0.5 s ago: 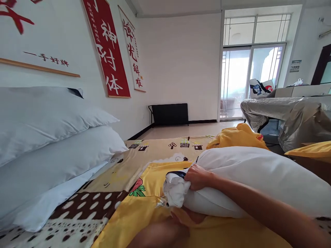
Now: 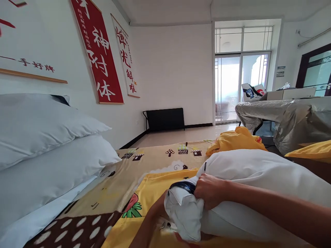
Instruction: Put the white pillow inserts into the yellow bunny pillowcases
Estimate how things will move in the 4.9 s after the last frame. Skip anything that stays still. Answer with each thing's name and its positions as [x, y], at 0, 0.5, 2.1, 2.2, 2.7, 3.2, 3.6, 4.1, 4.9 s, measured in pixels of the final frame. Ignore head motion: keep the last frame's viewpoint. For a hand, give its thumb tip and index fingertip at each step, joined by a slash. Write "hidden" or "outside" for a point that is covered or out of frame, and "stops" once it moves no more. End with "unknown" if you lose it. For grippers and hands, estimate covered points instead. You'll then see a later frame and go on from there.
white pillow insert: [256, 180] [242, 182] [265, 183] [266, 184] [276, 190] [270, 185] [264, 184] [272, 187] [283, 198]
yellow bunny pillowcase: [163, 217] [157, 211] [189, 237] [192, 238] [197, 245] [205, 235] [201, 240] [206, 247] outside
left hand: [183, 194]/[182, 196] [178, 196]/[179, 197] [168, 193]/[167, 194] [168, 184]/[168, 185] [185, 170]/[185, 172] [192, 173]/[196, 166] [172, 193]/[175, 184] [191, 186]/[189, 178] [195, 215]/[201, 194]
right hand: [204, 204]/[202, 201] [202, 216]/[200, 210] [197, 192]/[193, 191] [196, 196]/[193, 193] [198, 202]/[195, 199] [198, 187]/[193, 182] [198, 184]/[195, 184] [197, 194]/[195, 194] [205, 180]/[197, 169]

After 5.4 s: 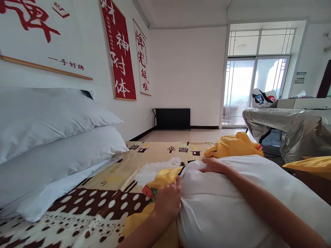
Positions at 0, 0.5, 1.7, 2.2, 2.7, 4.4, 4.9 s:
white pillow insert: [248, 200] [253, 201] [247, 198] [252, 180] [258, 189] [243, 190] [246, 191]
yellow bunny pillowcase: [161, 228] [155, 230] [169, 227] [201, 223] [195, 217] [186, 206] [186, 193]
right hand: [200, 172]/[202, 166] [198, 183]/[195, 169] [206, 247]/[199, 226] [208, 181]/[195, 172] [201, 202]/[195, 198] [187, 177]/[183, 172] [193, 182]/[192, 182]

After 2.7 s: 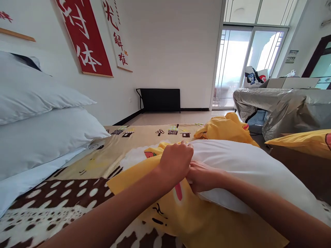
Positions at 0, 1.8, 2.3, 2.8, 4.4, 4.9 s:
white pillow insert: [246, 169] [230, 169] [233, 170] [225, 181] [206, 160] [211, 161]
yellow bunny pillowcase: [181, 203] [174, 188] [172, 179] [165, 173] [150, 175] [151, 171]
left hand: [181, 157]/[186, 155] [169, 168]/[165, 176] [191, 168]/[186, 177] [187, 197]/[179, 209] [119, 149]/[122, 149] [123, 150]/[128, 150]
right hand: [188, 185]/[182, 182] [174, 161]/[171, 156] [181, 165]/[180, 166] [178, 160]/[173, 157] [138, 167]/[140, 161] [145, 153]/[146, 156]

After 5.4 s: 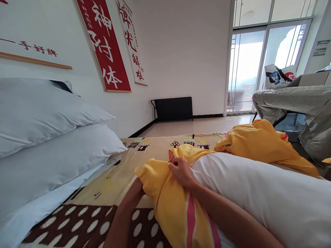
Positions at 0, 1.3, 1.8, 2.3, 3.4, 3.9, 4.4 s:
yellow bunny pillowcase: [176, 200] [180, 202] stops
left hand: [154, 176]/[155, 175] [161, 178]/[157, 179] [167, 178]/[166, 171] [153, 170]/[155, 165] [158, 178]/[158, 170] [162, 176]/[163, 170] [158, 189]/[160, 178]
right hand: [172, 166]/[174, 169] [174, 169]/[165, 164] [172, 164]/[168, 166] [173, 158]/[171, 160] [170, 193]/[177, 187] [173, 174]/[167, 174] [170, 167]/[171, 169]

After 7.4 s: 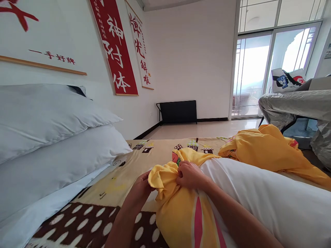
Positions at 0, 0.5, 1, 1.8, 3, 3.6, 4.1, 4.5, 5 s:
white pillow insert: [256, 196] [254, 194] [254, 195] [253, 194] [254, 195] [255, 195] [255, 196] [256, 197] [259, 210]
yellow bunny pillowcase: [181, 203] [184, 203] [184, 205] [184, 205] [184, 205] [185, 204] [185, 204] [183, 205] [179, 210]
left hand: [159, 178]/[162, 176] [159, 174]/[162, 170] [166, 175]/[167, 171] [167, 177]/[166, 174] [169, 177]/[166, 172] [168, 176]/[171, 173] [171, 174]/[168, 173] [161, 169]/[162, 169] [149, 176]/[146, 178]
right hand: [180, 179]/[182, 180] [182, 167]/[178, 166] [167, 177]/[171, 179] [169, 180]/[173, 182] [171, 175]/[173, 175] [171, 171]/[174, 172] [169, 173]/[173, 175] [175, 168]/[172, 167] [176, 169]/[179, 170]

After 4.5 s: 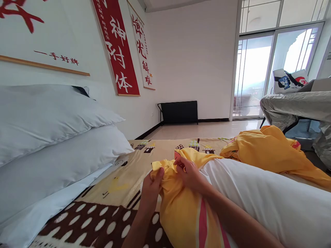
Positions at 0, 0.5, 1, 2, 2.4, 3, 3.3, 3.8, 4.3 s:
white pillow insert: [259, 198] [261, 211] [250, 215] [241, 218] [249, 207] [229, 192] [237, 191] [262, 208] [284, 237]
yellow bunny pillowcase: [186, 205] [182, 210] [181, 207] [161, 207] [178, 208] [168, 204] [181, 197] [183, 199] [192, 199]
left hand: [165, 169]/[165, 169] [152, 176]/[149, 177] [144, 176]/[143, 181] [134, 172]/[134, 172] [136, 180]/[138, 178] [140, 180]/[141, 180] [141, 176]/[143, 176] [154, 200]/[160, 219] [183, 181]/[179, 175]
right hand: [178, 168]/[175, 167] [178, 169]/[181, 170] [176, 161]/[177, 159] outside [210, 216]/[212, 211] [174, 197]/[176, 201] [193, 182]/[195, 180] [198, 173]/[199, 177] [208, 168]/[208, 170]

